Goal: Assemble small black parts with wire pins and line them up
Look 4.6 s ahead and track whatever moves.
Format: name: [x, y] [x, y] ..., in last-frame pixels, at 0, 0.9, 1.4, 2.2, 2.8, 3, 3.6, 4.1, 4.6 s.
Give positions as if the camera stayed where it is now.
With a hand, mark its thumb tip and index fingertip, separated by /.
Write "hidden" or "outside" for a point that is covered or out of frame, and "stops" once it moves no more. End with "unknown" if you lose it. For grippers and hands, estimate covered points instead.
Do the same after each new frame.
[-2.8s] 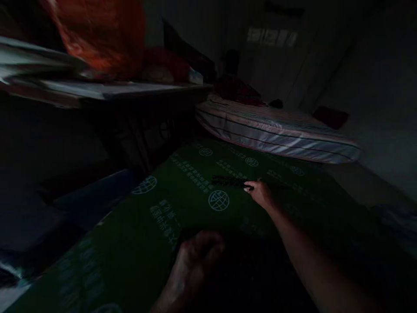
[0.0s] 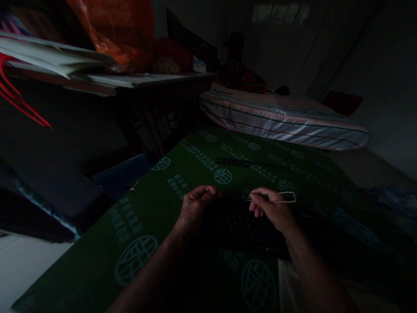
wire keycap puller with black handle: [267, 198] [257, 204] [247, 204] [247, 206] [242, 202] [243, 203] [247, 203] [249, 202] [250, 201]
left hand: [216, 192]/[216, 193] [218, 195]/[218, 196] [219, 197]/[219, 199] [226, 206]/[229, 206] [231, 213]/[236, 207] [230, 210]/[236, 206] [232, 210]/[238, 204] [232, 208]/[234, 209] [234, 208]/[236, 203]
right hand: [251, 194]/[249, 198] [240, 208]/[243, 208] [233, 208]/[237, 210] [234, 207]/[238, 209] [238, 204]/[235, 201] [238, 204]/[236, 202] [240, 202]/[240, 202] [236, 201]/[239, 205] [238, 199]/[238, 203]

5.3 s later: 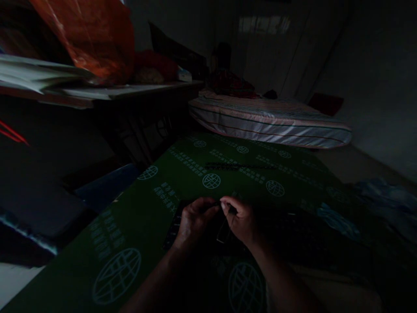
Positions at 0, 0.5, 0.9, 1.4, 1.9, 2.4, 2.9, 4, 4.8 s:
wire keycap puller with black handle: [228, 216] [226, 216] [226, 215] [225, 216] [226, 215] [249, 177] [248, 171] stops
small black keycap: [220, 203] [214, 204] [215, 204] [214, 205] [215, 204] [242, 176] [240, 171] stops
right hand: [225, 205]/[218, 202] [218, 214]/[211, 205] [219, 213]/[211, 205] [219, 213]/[211, 207] [220, 213]/[212, 208] [242, 179]/[240, 176] [240, 173]/[237, 170] stops

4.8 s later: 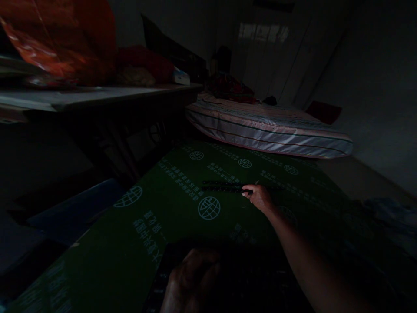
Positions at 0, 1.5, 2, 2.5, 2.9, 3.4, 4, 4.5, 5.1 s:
wire keycap puller with black handle: [253, 192] [253, 192] [270, 205] [304, 228] [320, 277] outside [273, 273] [248, 260] [249, 259]
left hand: [215, 264]/[220, 263] [217, 266]/[220, 262] [216, 265]/[220, 264] [219, 264]/[220, 262] [221, 264]/[220, 264] [211, 251]/[209, 250] [219, 253]/[220, 251] [219, 256]/[225, 255] [229, 272]/[235, 263]

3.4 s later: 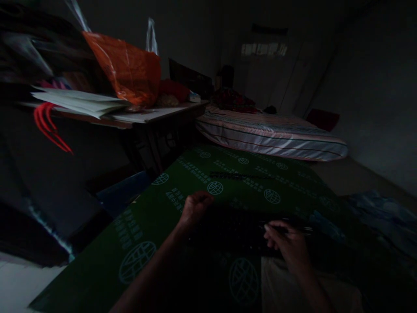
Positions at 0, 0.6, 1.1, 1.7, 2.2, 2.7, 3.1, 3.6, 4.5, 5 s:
wire keycap puller with black handle: [283, 230] [251, 212] [238, 211] [238, 211] [239, 212] [239, 212] [243, 208] [243, 209] [236, 215] [235, 215]
left hand: [215, 199]/[213, 202] [219, 204]/[221, 205] [220, 210]/[223, 209] [226, 217]/[230, 214] [230, 221]/[233, 221] [231, 217]/[235, 219] [230, 214]/[234, 215] [228, 211]/[230, 215] [228, 207]/[227, 206] [226, 206]/[226, 205]
right hand: [266, 225]/[268, 226] [238, 208]/[240, 215] [229, 209]/[232, 217] [231, 212]/[233, 214] [233, 213]/[233, 212] [235, 213]/[233, 211] [233, 207]/[234, 209] [231, 207]/[231, 209] [231, 210]/[226, 204] [229, 210]/[225, 205]

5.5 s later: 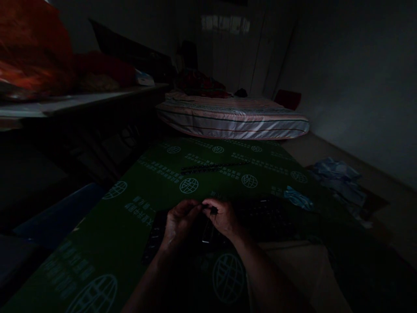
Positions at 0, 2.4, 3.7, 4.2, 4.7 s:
wire keycap puller with black handle: [212, 215] [213, 209] [227, 169] stops
small black keycap: [203, 205] [208, 200] [221, 171] stops
left hand: [201, 207]/[198, 206] [207, 206]/[203, 207] [200, 213]/[204, 215] stops
right hand: [203, 210]/[200, 206] [206, 205]/[205, 198] [220, 173]/[218, 171] stops

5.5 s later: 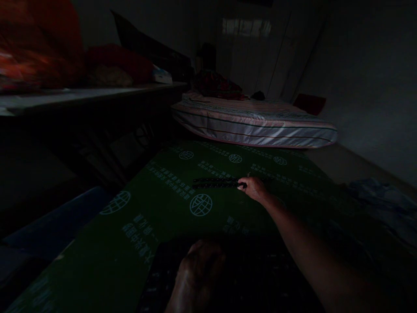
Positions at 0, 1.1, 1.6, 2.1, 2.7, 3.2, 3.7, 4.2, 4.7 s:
wire keycap puller with black handle: [248, 183] [272, 207] [249, 193] [246, 192] [246, 193] [246, 193] [258, 190] [280, 213] [263, 236]
right hand: [240, 188]/[237, 183] [258, 204]/[254, 200] [249, 193]/[242, 185] [245, 192]/[238, 185] [246, 193]/[238, 186] [244, 193]/[239, 187] [249, 184]/[248, 182] [265, 209]/[260, 211] [247, 245]/[250, 242]

